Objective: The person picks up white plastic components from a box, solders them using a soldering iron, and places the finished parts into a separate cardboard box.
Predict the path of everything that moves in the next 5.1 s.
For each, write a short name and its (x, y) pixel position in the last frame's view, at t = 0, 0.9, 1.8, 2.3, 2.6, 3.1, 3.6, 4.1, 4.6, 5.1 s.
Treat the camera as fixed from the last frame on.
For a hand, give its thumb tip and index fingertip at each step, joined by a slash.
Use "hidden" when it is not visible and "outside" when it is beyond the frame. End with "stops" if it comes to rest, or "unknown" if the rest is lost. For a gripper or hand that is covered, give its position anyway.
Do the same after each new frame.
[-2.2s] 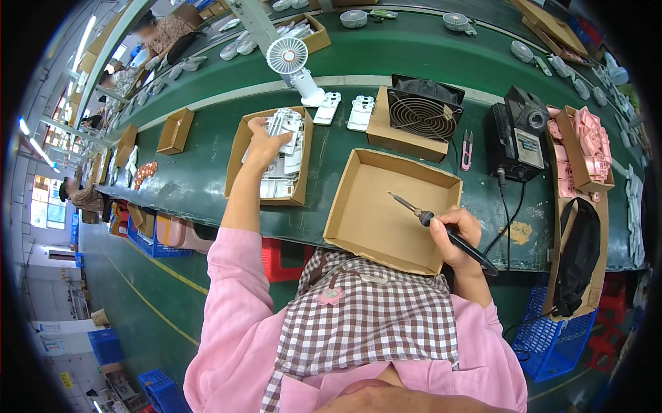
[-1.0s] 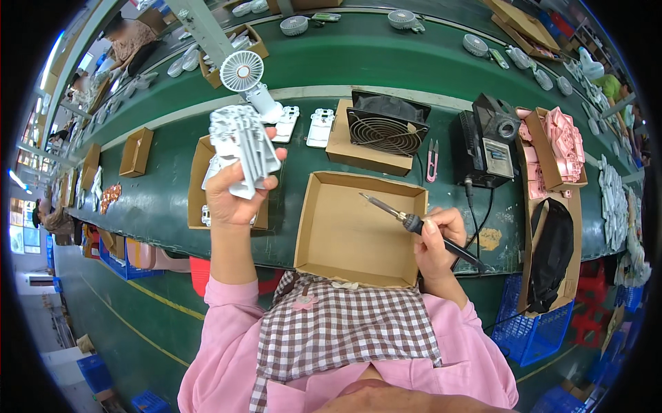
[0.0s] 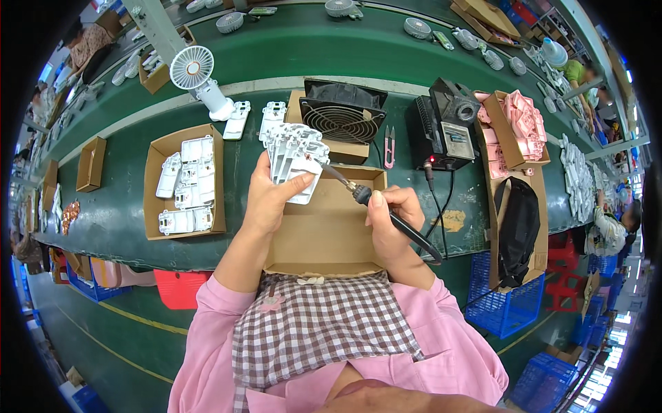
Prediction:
black soldering iron: (376, 204) hidden (374, 202) (376, 202) (390, 211) (386, 209) (379, 204) stops
white plastic shell: (304, 178) (305, 179) (311, 179) (311, 180) (301, 184) (297, 200) (310, 228) stops
left hand: (310, 176)/(294, 148) (312, 176)/(296, 147) (315, 179)/(298, 148) (315, 180)/(299, 148) (302, 180)/(306, 153) (288, 162)/(310, 155) (309, 168)/(301, 156) (313, 171)/(304, 161) (315, 172)/(304, 161) (317, 177)/(307, 163)

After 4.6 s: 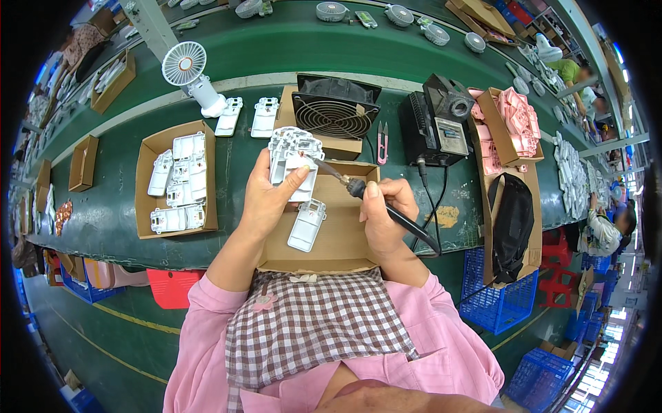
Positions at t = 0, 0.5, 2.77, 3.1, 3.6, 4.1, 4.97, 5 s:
white plastic shell: (302, 177) (305, 179) (348, 234) stops
white plastic shell: hidden hidden (302, 178) (302, 178) (306, 180) (307, 180) (318, 231) (318, 231)
left hand: (307, 168)/(297, 157) (310, 173)/(299, 159) (297, 169)/(291, 156) (298, 170)/(292, 157) (300, 172)/(293, 160) (302, 173)/(292, 160) (294, 170)/(292, 162) (294, 170)/(292, 162)

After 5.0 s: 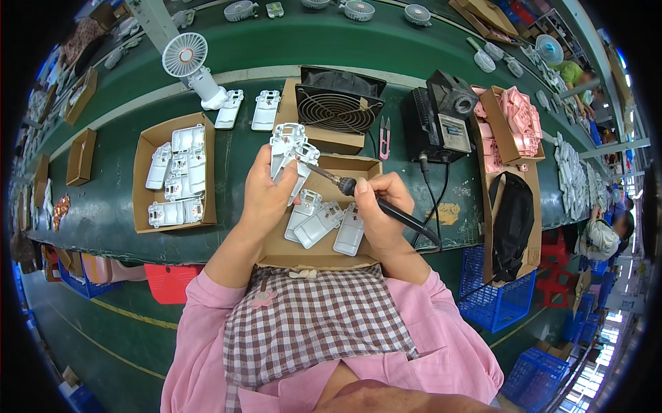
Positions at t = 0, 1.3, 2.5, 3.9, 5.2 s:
black soldering iron: (363, 195) (364, 194) (366, 193) (366, 193) (377, 193)
stack of white plastic shells: (289, 156) (292, 157) (296, 163) (301, 165) (318, 189)
white plastic shell: (301, 173) (304, 175) (315, 196) stops
left hand: (295, 164)/(293, 156) (298, 168)/(296, 155) (298, 161)/(303, 159) (303, 165)/(310, 166) (201, 168)/(182, 155)
right hand: (358, 184)/(365, 192) (358, 183)/(365, 191) (360, 183)/(368, 190) (360, 184)/(367, 190) (376, 180)/(382, 191)

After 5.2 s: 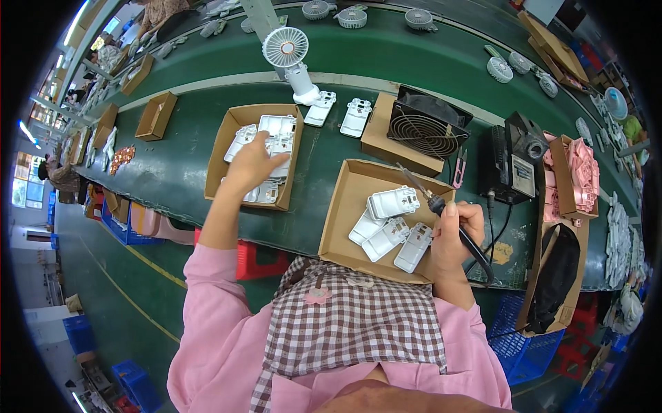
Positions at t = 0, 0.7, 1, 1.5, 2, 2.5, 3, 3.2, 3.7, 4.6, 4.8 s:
stack of white plastic shells: (240, 142) (240, 144) (242, 143) (270, 130) (247, 124) (245, 132) (251, 133) (260, 140) (268, 150) (379, 162) (381, 163)
left hand: (284, 155)/(267, 138) (239, 146)/(232, 130) (241, 149)/(231, 141) (268, 137)/(272, 122) (244, 130)/(237, 118) (248, 134)/(245, 135) (251, 129)/(264, 131) (259, 147)/(252, 125) (265, 162)/(258, 136) (388, 178)/(385, 160) (389, 178)/(385, 160)
right hand: (449, 204)/(451, 216) (444, 203)/(448, 212) (440, 204)/(445, 212) (446, 207)/(448, 219) (441, 210)/(447, 217) (443, 212)/(449, 219) (446, 210)/(450, 219) (446, 210)/(450, 219) (447, 210)/(451, 219) (444, 219)/(450, 221) (437, 211)/(443, 215)

